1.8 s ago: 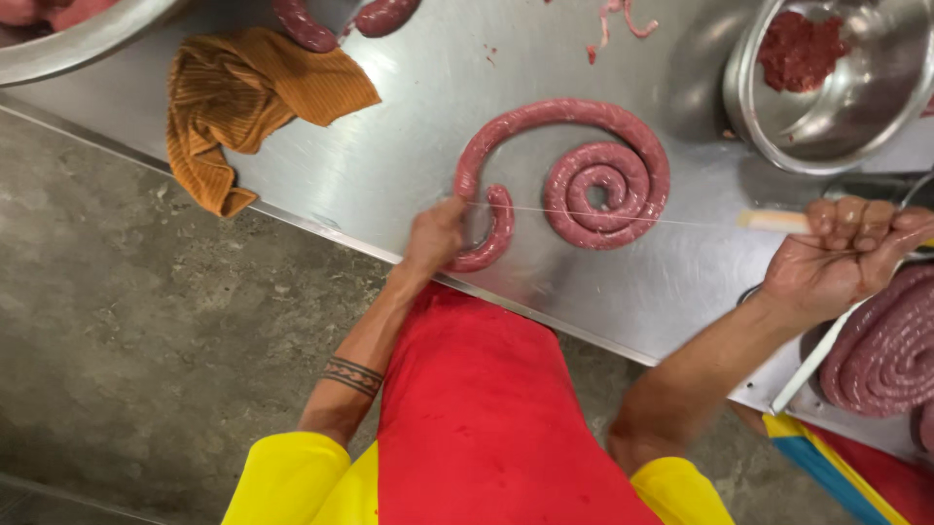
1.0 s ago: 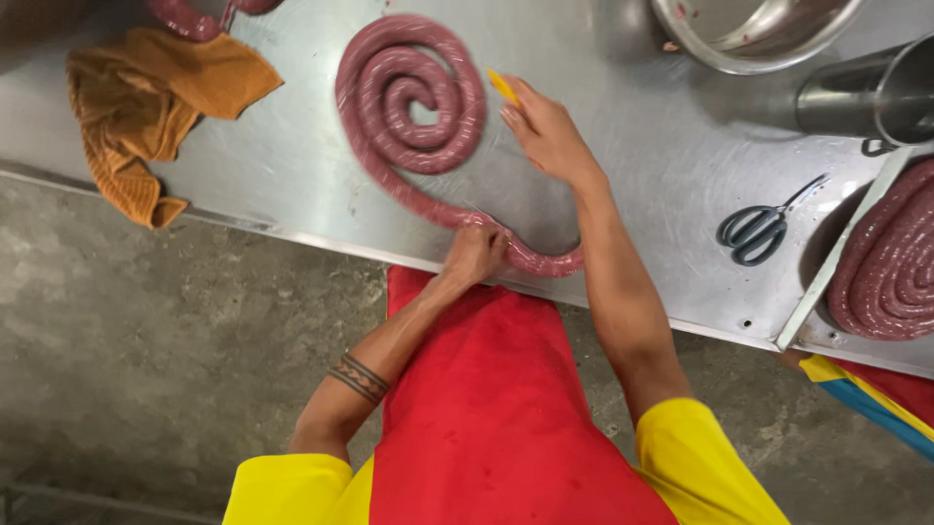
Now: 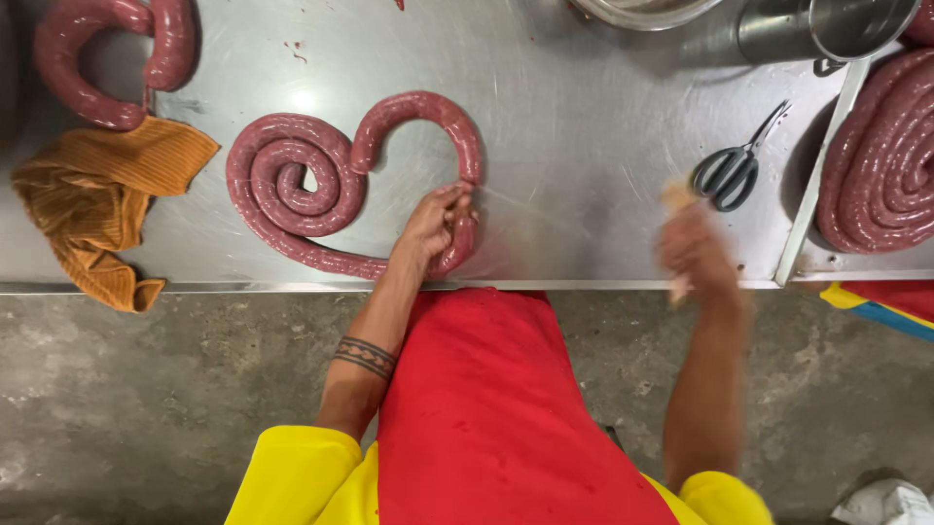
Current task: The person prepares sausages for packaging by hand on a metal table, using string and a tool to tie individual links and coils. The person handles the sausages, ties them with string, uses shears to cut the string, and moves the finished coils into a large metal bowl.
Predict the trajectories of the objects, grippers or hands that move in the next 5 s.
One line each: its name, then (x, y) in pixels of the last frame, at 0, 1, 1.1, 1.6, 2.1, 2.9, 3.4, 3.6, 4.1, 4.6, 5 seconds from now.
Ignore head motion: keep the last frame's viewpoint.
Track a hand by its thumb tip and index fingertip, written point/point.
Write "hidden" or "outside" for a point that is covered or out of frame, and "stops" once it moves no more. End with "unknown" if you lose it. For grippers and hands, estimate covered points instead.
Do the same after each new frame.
long coiled raw sausage: (350, 182) (339, 176) (342, 175) (356, 182) (369, 187) (362, 186) (442, 140) (464, 133) (498, 125) (474, 137) (459, 144)
yellow netting needle with string: (679, 241) (510, 179) (470, 183) (571, 264) (614, 173) (518, 184) (610, 182) (557, 245) (386, 94) (462, 224) (357, 189)
left hand: (464, 187)/(472, 192) (437, 187)/(440, 191) (436, 183)/(442, 185) (464, 194)/(470, 185) (497, 216)/(500, 232) (327, 215)/(286, 207) (380, 195)/(373, 194) (384, 195)/(401, 211) (387, 209)/(418, 226) (391, 204)/(395, 206) (374, 203)/(370, 189)
right hand: (694, 210)/(677, 218) (502, 191)/(494, 170) (470, 193)/(462, 172) (568, 245)/(567, 225) (647, 167)/(630, 161) (496, 193)/(519, 165) (579, 194)/(606, 165) (546, 251)/(548, 236) (392, 54)/(383, 53) (452, 213)/(451, 194) (339, 198)/(330, 186)

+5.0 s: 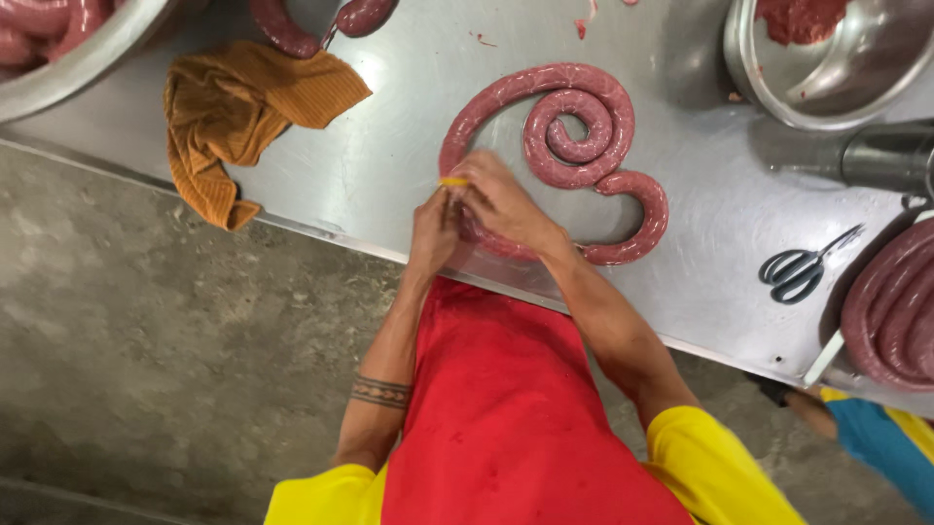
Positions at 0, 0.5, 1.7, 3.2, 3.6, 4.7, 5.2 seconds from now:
long coiled raw sausage: (558, 163) (538, 144) (544, 171) (527, 189) (523, 190) (472, 166) (513, 178)
yellow netting needle with string: (479, 184) (523, 187) (482, 167) (849, 192) (691, 249) (902, 294) (751, 361)
left hand: (454, 198)/(453, 183) (429, 189)/(435, 187) (404, 203)/(412, 201) (449, 192)/(454, 182) (422, 188)/(427, 190) (576, 217)/(577, 200) (605, 207)/(598, 218)
right hand: (457, 187)/(450, 173) (514, 181)/(514, 158) (468, 169)/(463, 157) (775, 191)/(745, 193) (696, 233)/(695, 225) (906, 288)/(901, 280) (759, 350)/(749, 339)

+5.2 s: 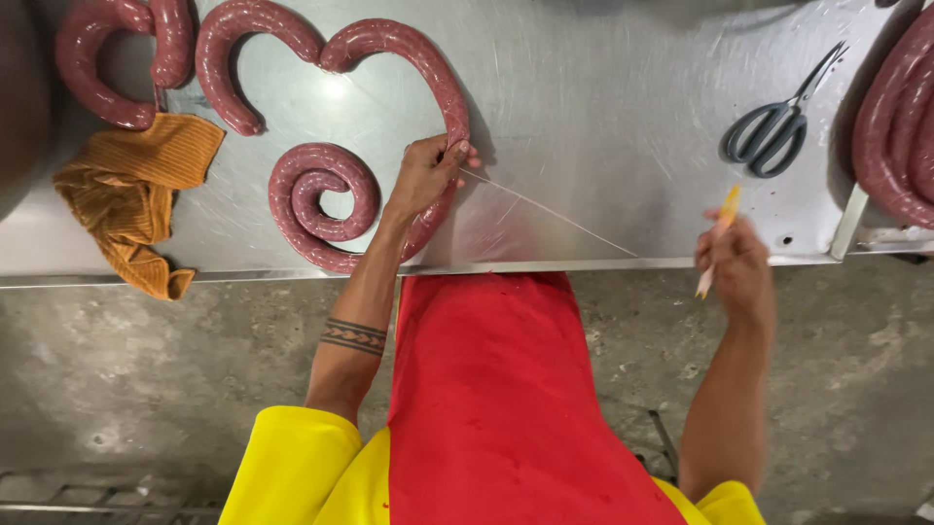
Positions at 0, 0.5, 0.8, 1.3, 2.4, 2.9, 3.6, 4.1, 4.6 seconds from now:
long coiled raw sausage: (353, 157) (341, 166) (345, 159) (336, 147) (357, 149) (365, 163) (359, 145) (357, 150) (372, 153)
yellow netting needle with string: (718, 241) (818, 107) (611, 271) (503, 158) (581, 212) (722, 159) (519, 136) (538, 147) (567, 168)
left hand: (463, 143)/(472, 156) (465, 189)/(474, 205) (435, 159)/(448, 166) (467, 171)/(471, 171) (453, 164)/(455, 163) (494, 185)/(491, 172) (478, 165)/(481, 168) (441, 171)/(447, 175) (500, 187)/(502, 193)
right hand: (722, 225)/(710, 216) (850, 123)/(883, 74) (600, 257)/(590, 232) (487, 166)/(474, 154) (569, 195)/(572, 177) (710, 163)/(698, 159) (520, 174)/(510, 141) (529, 160)/(522, 142) (556, 155)/(557, 142)

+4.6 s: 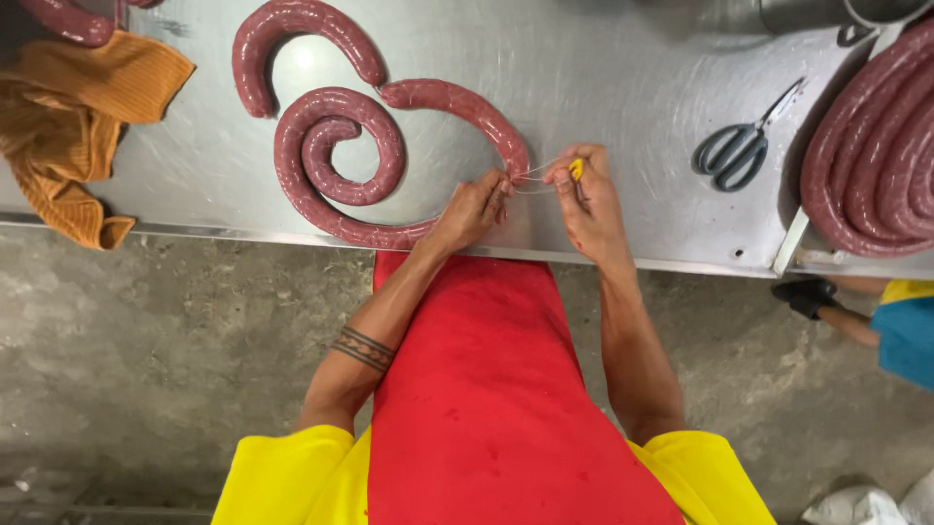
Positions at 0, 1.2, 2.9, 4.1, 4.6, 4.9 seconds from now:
long coiled raw sausage: (379, 128) (433, 129) (495, 90) (443, 96) (433, 101) (447, 101)
yellow netting needle with string: (578, 175) (559, 182) outside (623, 153) (265, 81) (310, 152)
left hand: (505, 184)/(506, 190) (416, 146)/(428, 166) (410, 178)/(407, 178) (331, 154)/(342, 156) (333, 167)/(383, 163) (387, 176)/(386, 183)
right hand: (571, 161)/(571, 148) (530, 194)/(561, 164) outside (631, 110)/(616, 118) (239, 56)/(227, 48) unknown

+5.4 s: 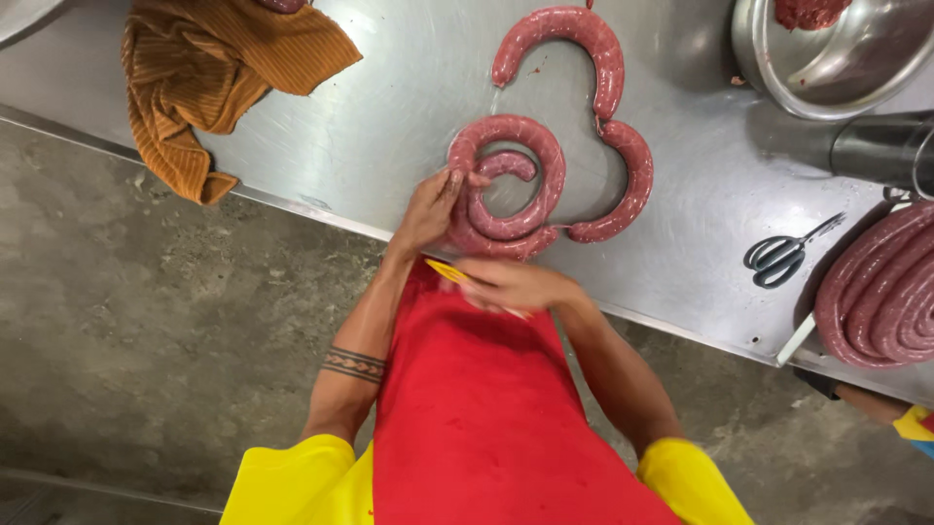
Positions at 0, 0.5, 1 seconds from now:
yellow netting needle with string: (476, 287) (482, 216) (489, 146)
left hand: (457, 172)/(475, 180) (471, 187)/(471, 197) (442, 185)/(448, 169)

